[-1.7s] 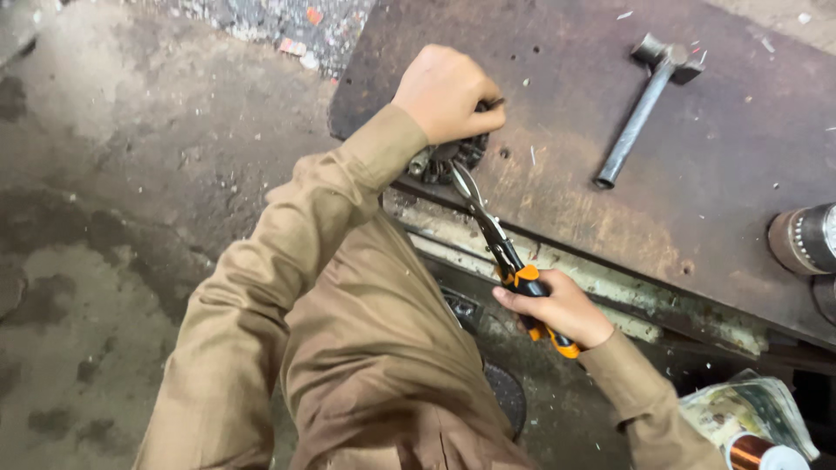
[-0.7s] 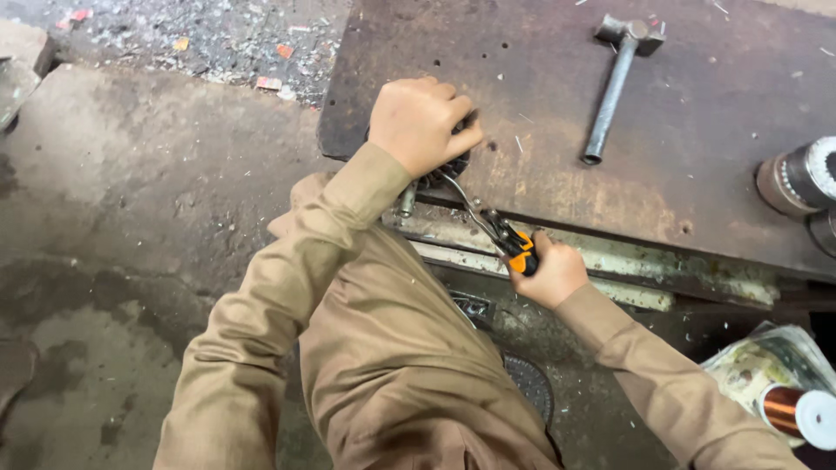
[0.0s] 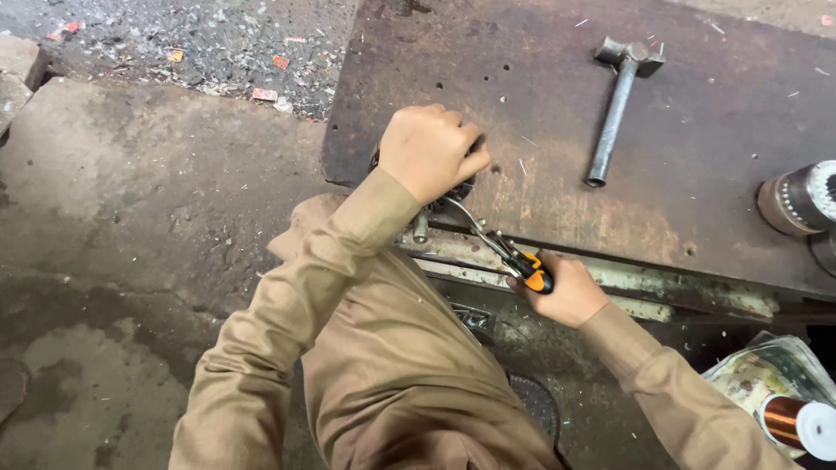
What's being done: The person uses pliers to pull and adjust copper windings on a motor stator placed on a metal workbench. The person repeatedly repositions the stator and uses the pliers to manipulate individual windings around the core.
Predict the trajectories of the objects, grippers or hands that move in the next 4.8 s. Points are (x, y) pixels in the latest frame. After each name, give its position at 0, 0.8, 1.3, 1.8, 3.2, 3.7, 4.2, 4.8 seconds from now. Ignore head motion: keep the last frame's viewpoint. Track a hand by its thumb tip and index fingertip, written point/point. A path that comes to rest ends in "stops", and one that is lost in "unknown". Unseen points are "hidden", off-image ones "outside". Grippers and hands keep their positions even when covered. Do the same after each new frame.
round motor stator with shaft: (426, 170) (436, 171) (415, 175) (406, 186) (412, 166) (417, 176) (430, 160) (442, 167)
orange and black pliers: (504, 249) (497, 244) (494, 244) (492, 246) (491, 254) (477, 258) (475, 241) (442, 273)
left hand: (484, 151)/(467, 145) (499, 153)/(476, 144) (472, 144)/(453, 141) (472, 149)/(455, 142) (463, 141)/(446, 135) (474, 160)/(452, 151) (474, 143)/(455, 134) (474, 139)/(457, 135)
right hand: (516, 284)/(533, 273) (496, 277)/(520, 268) (513, 280)/(531, 259) (500, 273)/(525, 258) (493, 294)/(520, 285) (490, 292)/(508, 277) (481, 281)/(506, 267) (453, 300)/(475, 275)

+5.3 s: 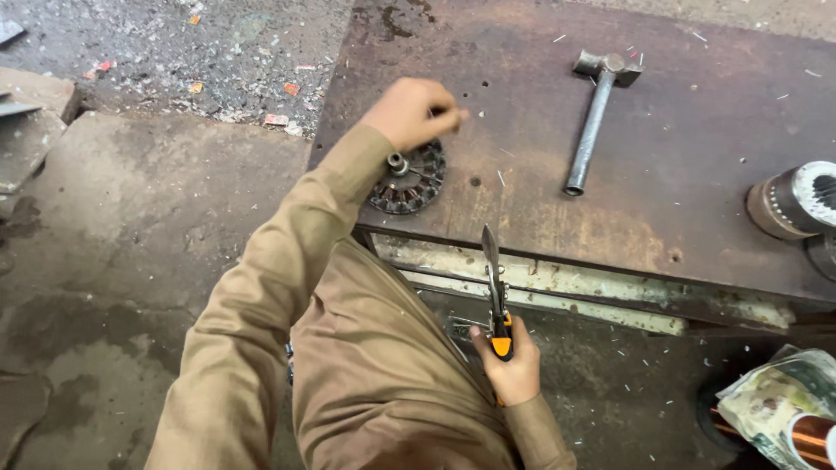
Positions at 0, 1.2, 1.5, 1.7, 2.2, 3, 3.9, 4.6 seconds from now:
round motor stator with shaft: (405, 174) (405, 174) (405, 174) (400, 169) (406, 168) (394, 162) (389, 161) (390, 171)
orange and black pliers: (498, 300) (425, 276) (479, 280) (477, 272) (484, 278) (495, 251) (497, 245) (500, 241)
left hand: (463, 115)/(449, 117) (466, 303)/(452, 284) (366, 193)/(365, 180) (404, 99)/(377, 105) (422, 117)/(400, 126) (396, 111)/(382, 115) (394, 117)/(381, 116) (391, 117)/(378, 118)
right hand: (475, 330)/(493, 326) (443, 324)/(449, 297) (472, 345)/(480, 351) (477, 336)/(485, 347) (500, 326)/(504, 349) (519, 303)/(528, 292) (525, 291)/(538, 282) (525, 286)/(541, 279)

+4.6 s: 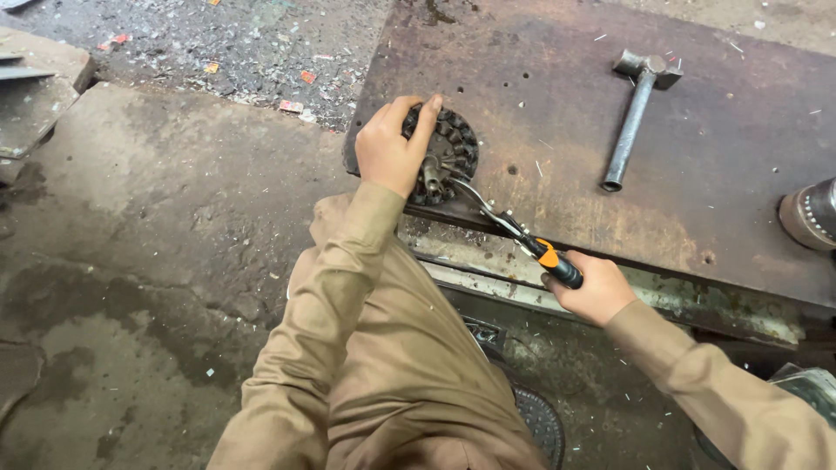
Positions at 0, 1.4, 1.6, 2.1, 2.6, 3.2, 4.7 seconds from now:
round motor stator with shaft: (435, 157) (435, 167) (441, 164) (427, 166) (434, 166) (433, 165) (447, 180)
orange and black pliers: (522, 236) (510, 256) (502, 256) (497, 254) (504, 265) (484, 259) (485, 269)
left hand: (436, 104)/(420, 105) (445, 125)/(429, 120) (443, 120)/(428, 114) (423, 111)/(410, 109) (440, 124)/(427, 115) (441, 126)/(429, 123) (461, 150)/(445, 134)
right hand: (546, 282)/(561, 275) (523, 291)/(547, 293) (525, 292)/(542, 285) (512, 294)/(539, 272) (512, 306)/(539, 306) (493, 288)/(515, 277) (496, 308)/(516, 294)

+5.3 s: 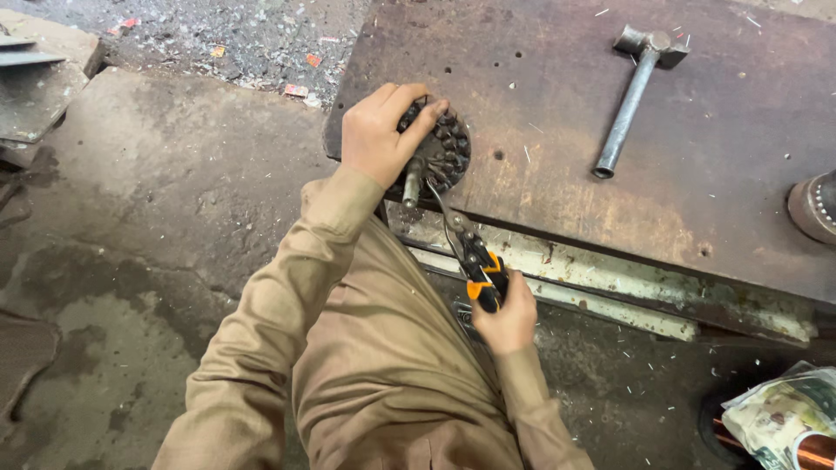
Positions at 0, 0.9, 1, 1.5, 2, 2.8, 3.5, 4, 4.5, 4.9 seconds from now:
round motor stator with shaft: (426, 151) (425, 147) (424, 150) (416, 139) (414, 142) (426, 144) (397, 140) (420, 139) (420, 133) (408, 145)
orange and black pliers: (473, 253) (463, 252) (469, 259) (509, 277) (484, 270) (484, 267) (478, 240) (462, 239) (459, 231) (412, 253)
left hand: (441, 109)/(426, 98) (447, 101)/(432, 92) (445, 103)/(428, 95) (398, 83)/(385, 94) (410, 75)/(375, 70) (443, 86)/(424, 94) (386, 85)/(378, 85) (428, 100)/(413, 88) (426, 98)/(412, 86) (408, 88)/(400, 81)
right hand: (476, 289)/(500, 274) (456, 284)/(475, 275) (462, 299)/(480, 289) (484, 328)/(494, 329) (475, 332)/(482, 323) (490, 316)/(491, 326) (484, 292)/(499, 277) (456, 280)/(464, 267) (460, 276)/(469, 258) (444, 289)/(460, 268)

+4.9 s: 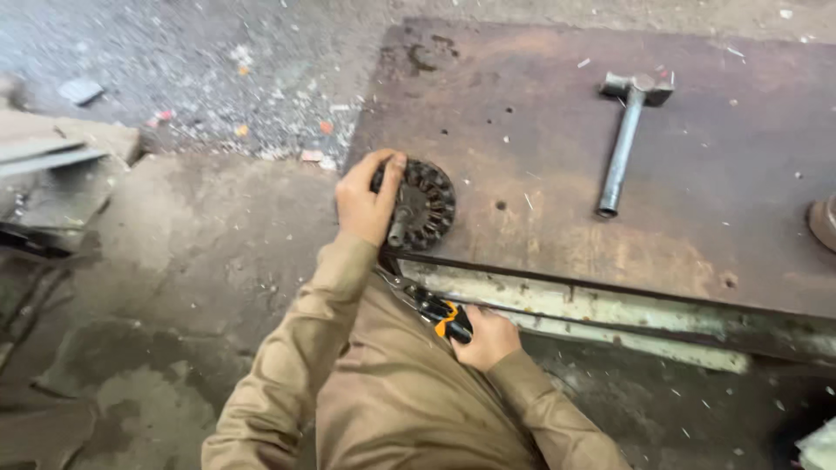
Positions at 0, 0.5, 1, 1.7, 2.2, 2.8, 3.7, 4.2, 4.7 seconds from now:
round motor stator with shaft: (410, 205) (417, 202) (417, 202) (421, 201) (428, 208) (426, 197) (424, 200) (430, 197) (421, 193)
orange and black pliers: (426, 303) (477, 308) (475, 288) (477, 296) (468, 284) (476, 295) (469, 300) (470, 281) (459, 287)
left hand: (406, 157)/(399, 150) (410, 164)/(401, 158) (417, 162)/(405, 153) (415, 162)/(403, 153) (425, 173)/(413, 160) (421, 160)/(411, 152) (417, 161)/(408, 153) (433, 166)/(420, 153) (422, 154)/(412, 147)
right hand: (459, 337)/(474, 315) (481, 350)/(494, 338) (478, 325)/(495, 311) (479, 337)/(496, 319) (472, 309)/(485, 300) (475, 335)/(492, 317) (472, 338)/(487, 323) (472, 316)/(487, 302) (456, 322)/(475, 304)

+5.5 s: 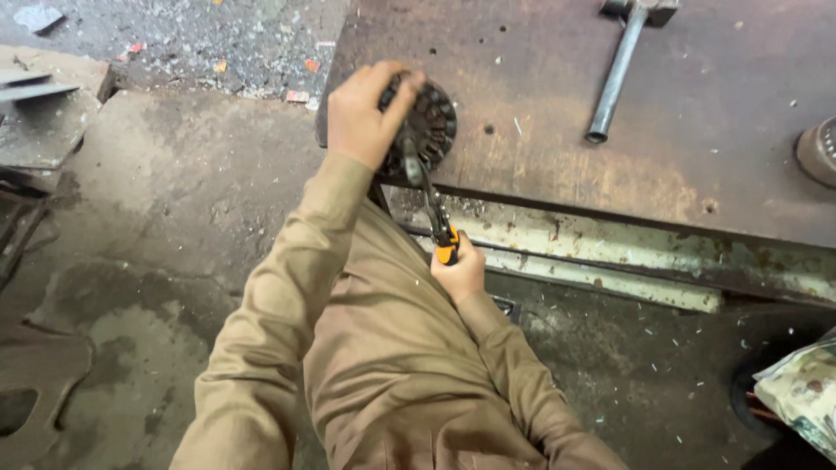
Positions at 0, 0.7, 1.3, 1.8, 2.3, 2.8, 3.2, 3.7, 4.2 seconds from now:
round motor stator with shaft: (413, 127) (400, 117) (397, 108) (406, 114) (405, 114) (395, 121) (415, 113) stops
orange and black pliers: (439, 221) (457, 253) (460, 234) (462, 240) (429, 251) (428, 251) (440, 246) (428, 241) (435, 250)
left hand: (415, 83)/(403, 75) (382, 62)/(372, 61) (385, 61)/(374, 61) (384, 64)/(374, 60) (393, 64)/(385, 61) (377, 64)/(370, 64) (411, 66)/(399, 63) stops
right hand: (436, 247)/(446, 240) (450, 299)/(454, 298) (450, 268)/(461, 272) (450, 268)/(457, 275) (411, 277)/(420, 283) (412, 280)/(419, 283) (424, 278)/(435, 288) (409, 270)/(418, 275) (417, 276)/(427, 290)

